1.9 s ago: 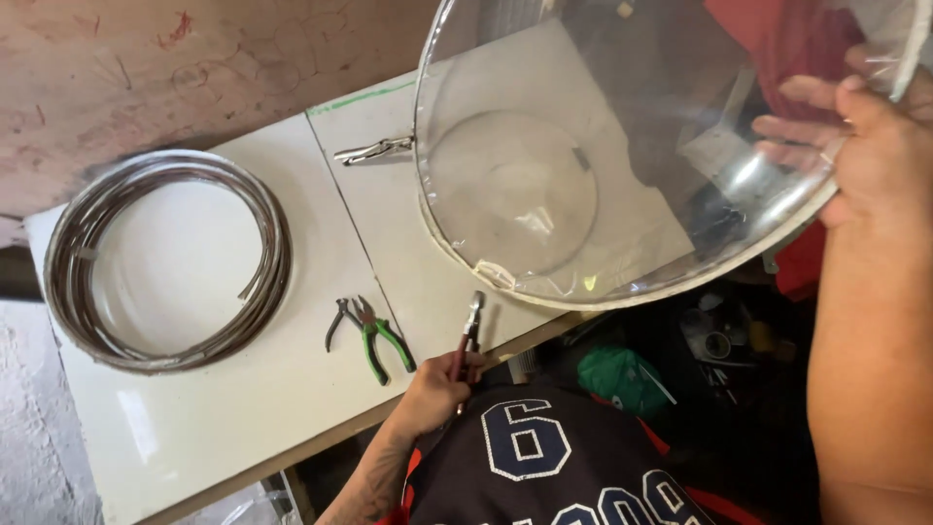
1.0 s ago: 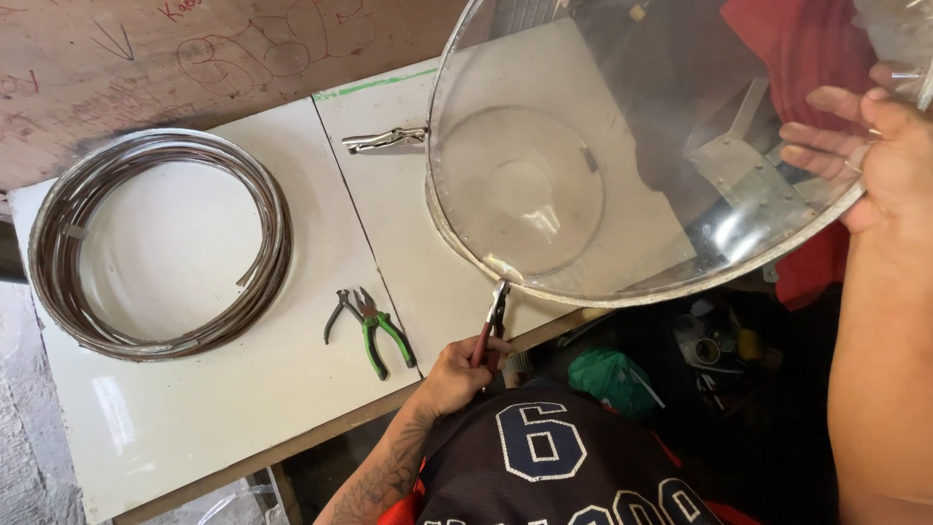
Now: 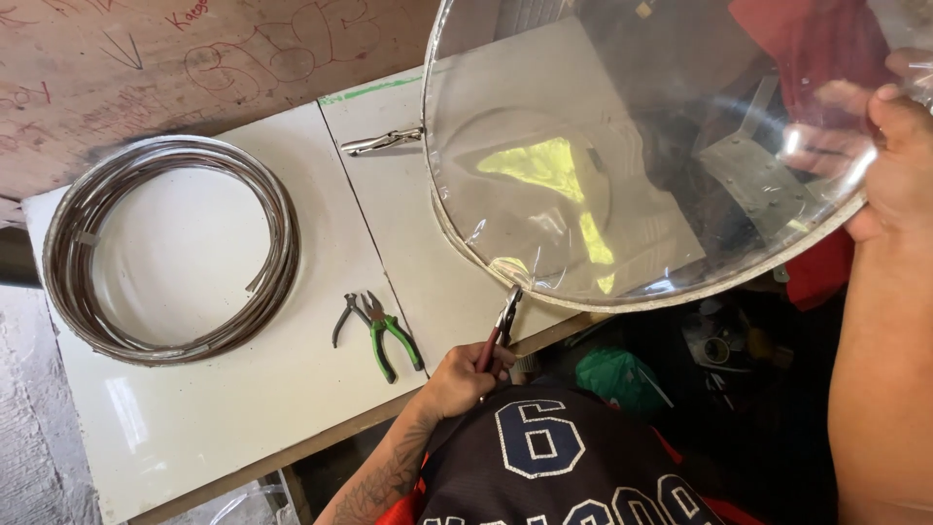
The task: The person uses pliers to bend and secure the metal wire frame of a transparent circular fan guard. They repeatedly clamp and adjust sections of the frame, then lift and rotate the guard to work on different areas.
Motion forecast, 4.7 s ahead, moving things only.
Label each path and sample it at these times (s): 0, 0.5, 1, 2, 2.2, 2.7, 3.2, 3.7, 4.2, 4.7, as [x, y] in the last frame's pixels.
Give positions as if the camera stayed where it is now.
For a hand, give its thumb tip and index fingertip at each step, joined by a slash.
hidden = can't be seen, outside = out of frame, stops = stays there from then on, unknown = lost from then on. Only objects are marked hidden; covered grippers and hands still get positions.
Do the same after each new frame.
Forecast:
large transparent circular fan guard: [679, 98] [677, 94] [676, 90] [673, 89] [670, 91] [668, 89] [662, 90] [662, 88] [657, 79] [663, 83]
red-handled pliers: [497, 335] [470, 316] [461, 310] [472, 322] [476, 321] [476, 316] [471, 317] [476, 315] [479, 310] [483, 313]
left hand: [492, 382]/[512, 367] [478, 359]/[489, 347] [466, 353]/[476, 344] [471, 364]/[486, 352] [466, 368]/[484, 359] [460, 362]/[471, 362] [457, 353]/[460, 353] [464, 355]/[475, 357] [467, 345]/[473, 347] [472, 357]/[487, 349]
right hand: [881, 89]/[840, 87] [877, 84]/[858, 74] [877, 82]/[865, 68] [870, 83]/[826, 85] [871, 81]/[815, 90] [874, 86]/[813, 90] [875, 97]/[814, 100] [865, 103]/[822, 113] [859, 120]/[864, 83] [849, 121]/[902, 73]

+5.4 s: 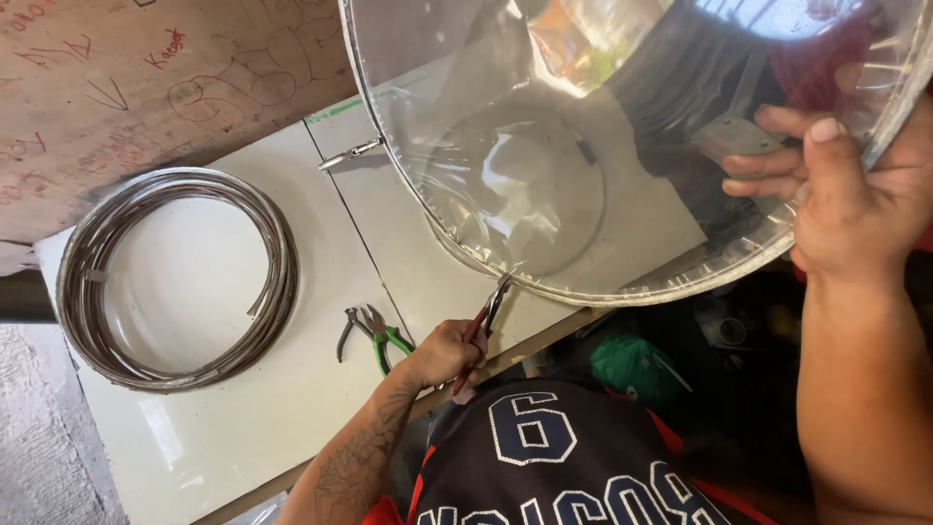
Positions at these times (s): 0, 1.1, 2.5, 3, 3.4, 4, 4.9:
large transparent circular fan guard: [630, 83] [615, 88] [599, 101] [596, 99] [606, 98] [609, 103] [599, 102]
silver locking pliers: [351, 153] [351, 150] [370, 161] [370, 160] [372, 157] [366, 160] [361, 164]
left hand: [476, 363]/[476, 360] [467, 361]/[481, 355] [464, 360]/[471, 358] [459, 360]/[469, 356] [468, 361]/[472, 353] [472, 359]/[475, 352] [479, 365]/[501, 353]
right hand: [820, 122]/[862, 73] [793, 157]/[806, 122] [755, 237]/[759, 197] [747, 245]/[761, 198] [748, 233]/[760, 192] stops

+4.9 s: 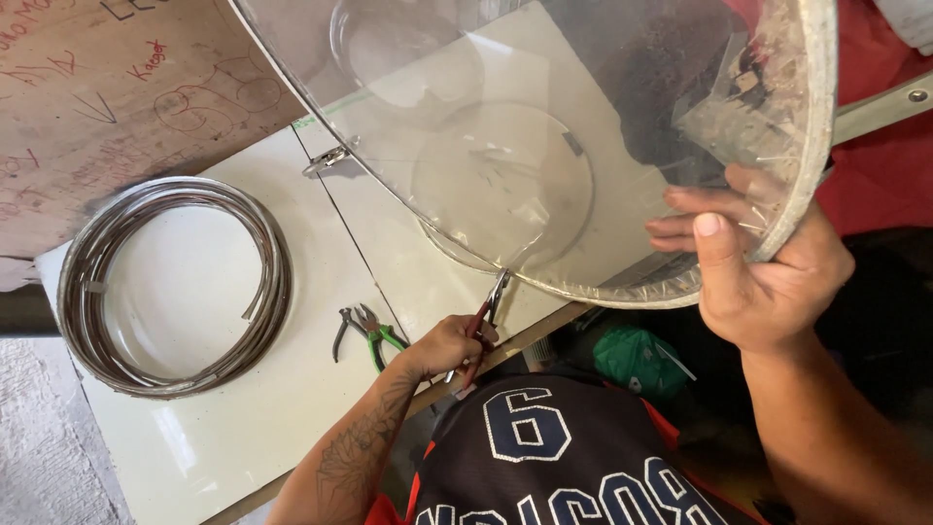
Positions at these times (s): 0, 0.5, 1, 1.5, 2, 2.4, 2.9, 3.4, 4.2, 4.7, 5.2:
large transparent circular fan guard: [557, 88] [494, 93] [582, 88] [599, 89] [604, 89] [595, 86] [584, 84] [563, 77] [576, 72] [526, 101] [501, 244]
red-handled pliers: [483, 315] [480, 307] [484, 331] [479, 329] [476, 332] [464, 334] [459, 317] [461, 310] [436, 306] [355, 289] [292, 356]
silver locking pliers: [327, 160] [329, 162] [328, 154] [332, 151] [332, 151] [333, 150] [329, 149] [328, 148] [334, 151] [380, 147] [353, 119]
left hand: [470, 358]/[492, 346] [475, 344]/[483, 341] [477, 378]/[499, 361] [475, 376]/[490, 364] [468, 374]/[480, 369] [462, 375]/[477, 365] [450, 355]/[463, 349] [452, 343]/[460, 340] [434, 337]/[446, 329] [376, 310]/[379, 288] [295, 338]/[290, 311]
right hand: [708, 208]/[719, 173] [674, 237]/[664, 238] [728, 162]/[749, 123] [734, 139]/[751, 118] [734, 137]/[753, 118] [734, 145]/[753, 122] [727, 165]/[749, 130] [711, 187]/[724, 151] [737, 156]/[750, 123] [801, 220]/[788, 204] [729, 213]/[735, 202]

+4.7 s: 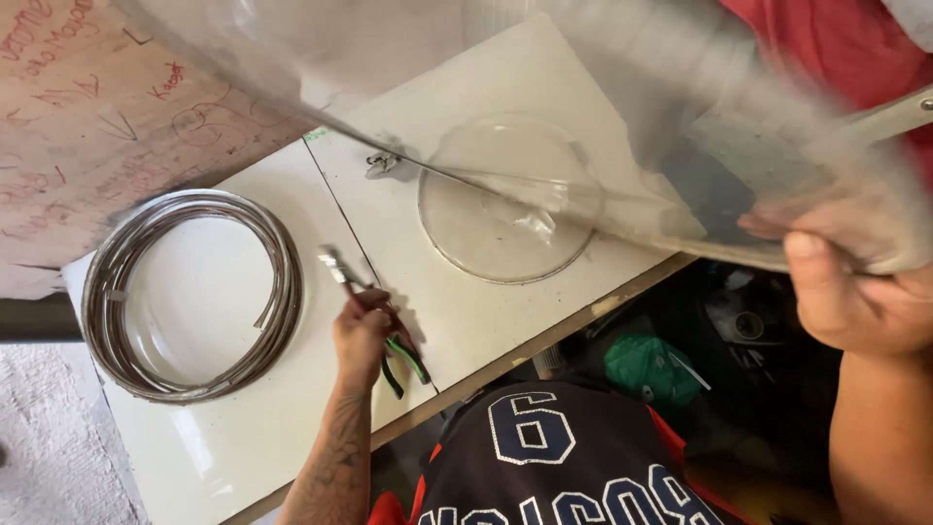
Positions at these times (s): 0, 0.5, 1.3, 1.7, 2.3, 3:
large transparent circular fan guard: [525, 117] [502, 256] [519, 241] [525, 234] [514, 234] [536, 212]
red-handled pliers: [362, 299] [299, 365] [374, 361] [409, 345] [386, 320] [428, 346]
silver locking pliers: [382, 163] [356, 137] [349, 134] [356, 138] [337, 148] [334, 123]
left hand: [382, 319]/[385, 298] [303, 347]/[298, 321] [399, 350]/[402, 349] [440, 343]/[447, 350] [392, 313]/[385, 318] [404, 274]/[399, 256]
right hand: [799, 234]/[788, 217] [728, 226]/[734, 215] [652, 232]/[659, 194] [671, 228]/[666, 202] [624, 300]/[621, 297] [669, 249]/[663, 246]

